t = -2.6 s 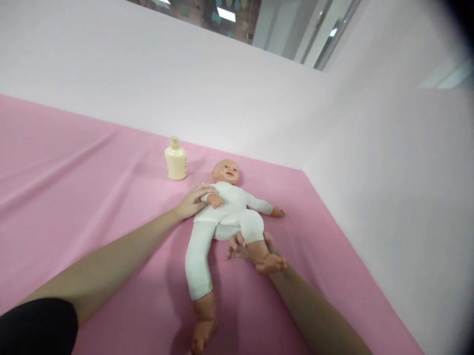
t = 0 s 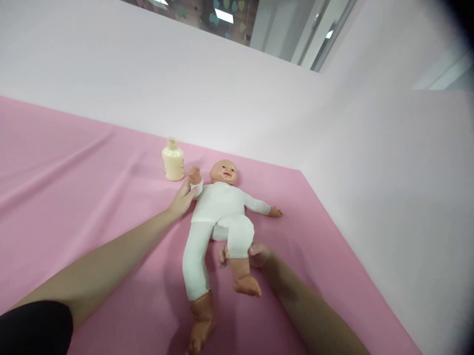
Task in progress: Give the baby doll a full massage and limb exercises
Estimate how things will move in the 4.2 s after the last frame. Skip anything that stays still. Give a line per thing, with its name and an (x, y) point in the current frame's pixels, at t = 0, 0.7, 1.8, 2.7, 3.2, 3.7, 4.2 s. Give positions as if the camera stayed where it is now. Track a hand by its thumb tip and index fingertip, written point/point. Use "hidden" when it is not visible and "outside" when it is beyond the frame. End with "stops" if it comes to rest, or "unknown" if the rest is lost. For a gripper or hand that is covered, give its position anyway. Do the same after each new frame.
left hand: (198, 187)/(199, 178) (200, 189)/(200, 179) (201, 199)/(216, 193) (202, 199)/(214, 191) (196, 186)/(195, 181) (190, 181)/(190, 179) (204, 199)/(211, 189)
right hand: (253, 250)/(230, 256) (257, 289)/(231, 268) (247, 229)/(233, 230) (246, 233)/(230, 233) (252, 264)/(228, 260) (252, 273)/(228, 266) (261, 232)/(240, 238)

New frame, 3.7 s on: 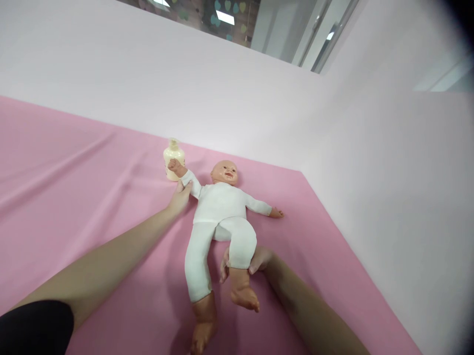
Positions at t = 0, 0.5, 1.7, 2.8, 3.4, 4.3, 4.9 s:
left hand: (192, 181)/(191, 179) (205, 199)/(212, 189) (203, 200)/(216, 192) (210, 203)/(213, 190) (212, 208)/(218, 197) (197, 186)/(201, 181) (182, 176)/(184, 174)
right hand: (253, 274)/(229, 267) (262, 233)/(241, 239) (257, 221)/(240, 230) (261, 237)/(239, 243) (257, 219)/(241, 230) (256, 239)/(234, 245) (248, 283)/(226, 273)

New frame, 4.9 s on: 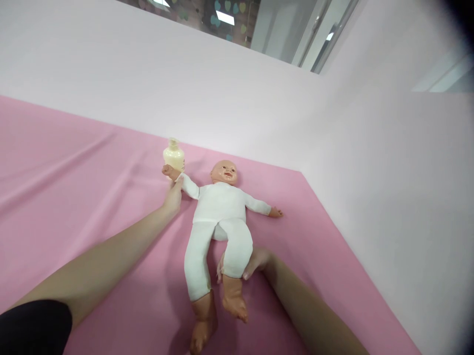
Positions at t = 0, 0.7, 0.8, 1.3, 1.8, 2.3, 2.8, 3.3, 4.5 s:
left hand: (182, 176)/(184, 174) (210, 204)/(216, 195) (210, 205)/(216, 195) (185, 178)/(182, 172) (188, 179)/(185, 172) (210, 208)/(216, 197) (206, 194)/(206, 185) (183, 178)/(184, 177) (195, 222)/(205, 222)
right hand: (247, 282)/(226, 273) (259, 216)/(243, 230) (259, 216)/(242, 230) (254, 265)/(231, 264) (254, 259)/(228, 265) (252, 219)/(236, 229) (256, 227)/(236, 238) (253, 236)/(228, 256) (234, 262)/(221, 252)

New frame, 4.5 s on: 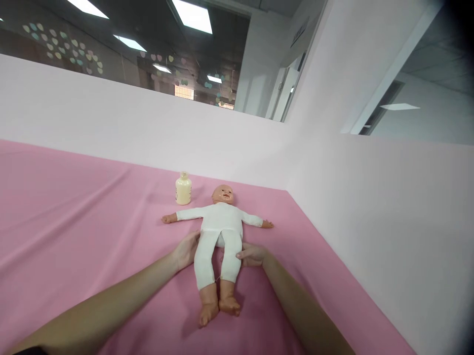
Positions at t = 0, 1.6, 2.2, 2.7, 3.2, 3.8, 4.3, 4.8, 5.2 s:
left hand: (206, 231)/(213, 231) (199, 260)/(200, 272) (217, 222)/(220, 235) (193, 281)/(208, 280) (204, 225)/(206, 239) (202, 242)/(210, 255) (194, 265)/(209, 270) (203, 222)/(207, 236) (209, 220)/(214, 230)
right hand: (238, 258)/(227, 255) (251, 210)/(259, 202) (232, 222)/(232, 214) (262, 210)/(269, 207) (247, 212)/(254, 202) (246, 212)/(253, 202) unknown

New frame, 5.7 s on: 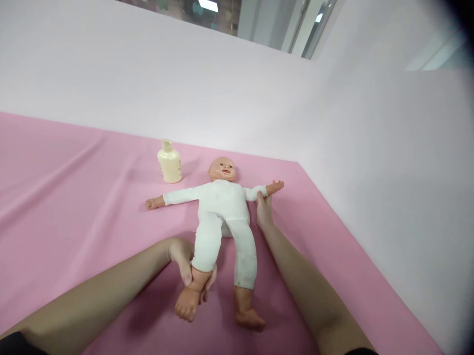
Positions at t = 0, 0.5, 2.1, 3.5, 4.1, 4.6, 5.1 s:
left hand: (187, 283)/(206, 289) (190, 233)/(201, 248) (187, 232)/(202, 248) (206, 213)/(217, 228) (192, 281)/(214, 282) (180, 250)/(195, 262) (202, 208)/(210, 225)

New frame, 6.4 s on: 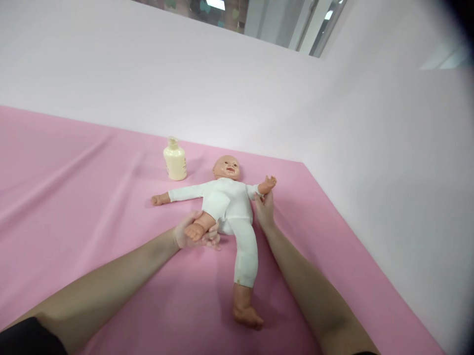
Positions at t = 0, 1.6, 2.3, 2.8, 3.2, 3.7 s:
left hand: (204, 209)/(207, 231) (186, 248)/(199, 266) (207, 207)/(212, 226) (203, 260)/(220, 266) (201, 210)/(212, 229) (207, 204)/(218, 219)

